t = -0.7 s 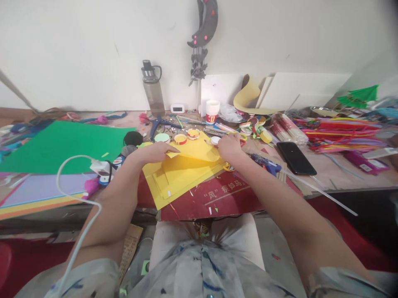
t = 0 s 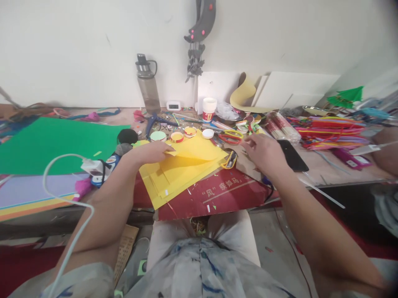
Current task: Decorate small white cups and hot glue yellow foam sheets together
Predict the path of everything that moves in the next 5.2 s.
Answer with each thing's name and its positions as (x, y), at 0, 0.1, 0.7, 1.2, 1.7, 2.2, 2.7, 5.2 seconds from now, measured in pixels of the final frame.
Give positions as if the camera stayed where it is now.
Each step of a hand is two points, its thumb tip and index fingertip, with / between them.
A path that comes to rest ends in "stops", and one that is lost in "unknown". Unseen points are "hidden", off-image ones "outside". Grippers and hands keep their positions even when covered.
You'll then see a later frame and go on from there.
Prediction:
yellow foam sheet: (197, 151) (197, 151) (194, 148) (196, 150) (193, 148) (189, 142) (187, 137) (191, 136)
blue hot glue gun: (266, 178) (266, 178) (277, 164) (288, 150) (289, 116) (220, 129) (213, 138) (217, 137)
left hand: (165, 155)/(174, 153) (171, 152)/(172, 153) (172, 145)/(169, 146) (171, 151)/(171, 152) (172, 143)/(170, 146) (171, 139)/(170, 147) (176, 145)/(173, 143) (177, 143)/(176, 140)
right hand: (241, 144)/(244, 145) (263, 156)/(267, 156) unknown

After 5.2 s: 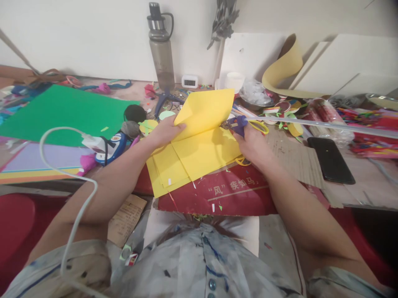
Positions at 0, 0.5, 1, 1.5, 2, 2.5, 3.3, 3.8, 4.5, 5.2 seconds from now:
yellow foam sheet: (205, 120) (205, 121) (204, 120) (204, 121) (203, 121) (202, 120) (200, 119) (199, 119) stops
blue hot glue gun: (237, 125) (229, 129) (223, 132) (217, 134) (218, 135) (230, 131) (228, 123) (226, 127) (227, 125) (229, 130)
right hand: (232, 134)/(234, 126) (228, 139)/(228, 129) (222, 140)/(220, 135) (217, 142)/(216, 133) (218, 144)/(216, 135) (230, 141)/(230, 131) (226, 135)/(227, 127) (225, 137)/(226, 130) (222, 137)/(224, 131) (228, 140)/(230, 132)

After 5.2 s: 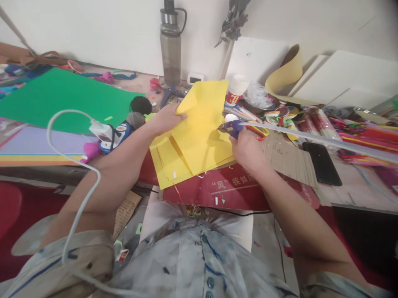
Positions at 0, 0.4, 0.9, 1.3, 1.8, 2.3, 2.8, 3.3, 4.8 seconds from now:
blue hot glue gun: (233, 128) (231, 123) (231, 123) (226, 125) (234, 122) (217, 129) (209, 131) (215, 130) (197, 135)
right hand: (231, 138)/(233, 130) (230, 132)/(232, 127) (228, 132)/(231, 128) (226, 134)/(227, 130) (231, 132)/(233, 128) (216, 137)/(216, 128) (210, 140)/(210, 132) (211, 140)/(211, 131) (197, 146)/(196, 137)

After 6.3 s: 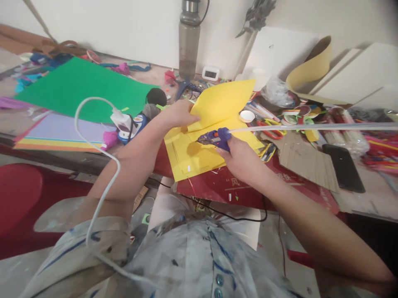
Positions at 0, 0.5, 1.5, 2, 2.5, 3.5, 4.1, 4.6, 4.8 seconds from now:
blue hot glue gun: (217, 138) (217, 132) (226, 128) (232, 134) (234, 132) (217, 130) (233, 136) (226, 146) (219, 140)
right hand: (217, 148)/(216, 142) (219, 141)/(216, 136) (221, 140)/(221, 132) (228, 146)/(228, 137) (228, 145)/(228, 137) (216, 140)/(216, 130) (230, 149)/(229, 139) (225, 154)/(223, 149) (219, 149)/(217, 143)

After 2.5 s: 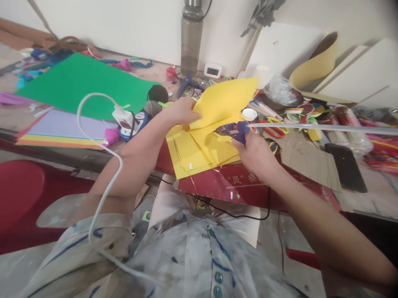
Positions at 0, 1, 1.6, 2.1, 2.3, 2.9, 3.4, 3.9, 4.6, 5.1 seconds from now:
blue hot glue gun: (236, 130) (219, 128) (235, 134) (228, 143) (221, 138) (226, 138) (242, 130) (246, 127) (229, 136) (248, 128)
right hand: (230, 142)/(230, 134) (218, 138)/(218, 127) (232, 147)/(230, 137) (227, 152)/(224, 147) (221, 147)/(219, 141) (226, 149)/(225, 142) (240, 141)/(240, 132) (243, 138)/(244, 129) (230, 143)/(229, 134) (245, 139)/(246, 131)

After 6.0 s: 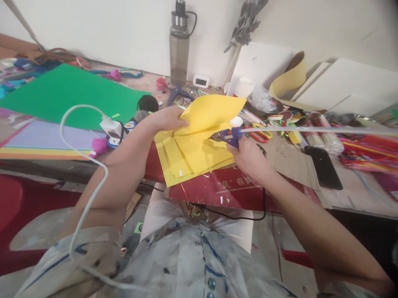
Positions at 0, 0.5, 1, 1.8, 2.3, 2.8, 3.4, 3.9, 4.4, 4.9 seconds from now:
blue hot glue gun: (229, 137) (235, 128) (239, 130) (243, 130) (241, 125) (239, 123) (238, 125) (238, 131) (231, 130) (234, 134)
right hand: (231, 142)/(231, 136) (232, 140)/(233, 134) (237, 139)/(236, 134) (242, 137)/(242, 133) (240, 134)/(241, 129) (238, 132)/(239, 127) (239, 134)/(239, 129) (238, 139)/(239, 134) (231, 140)/(230, 134) (235, 143)/(234, 136)

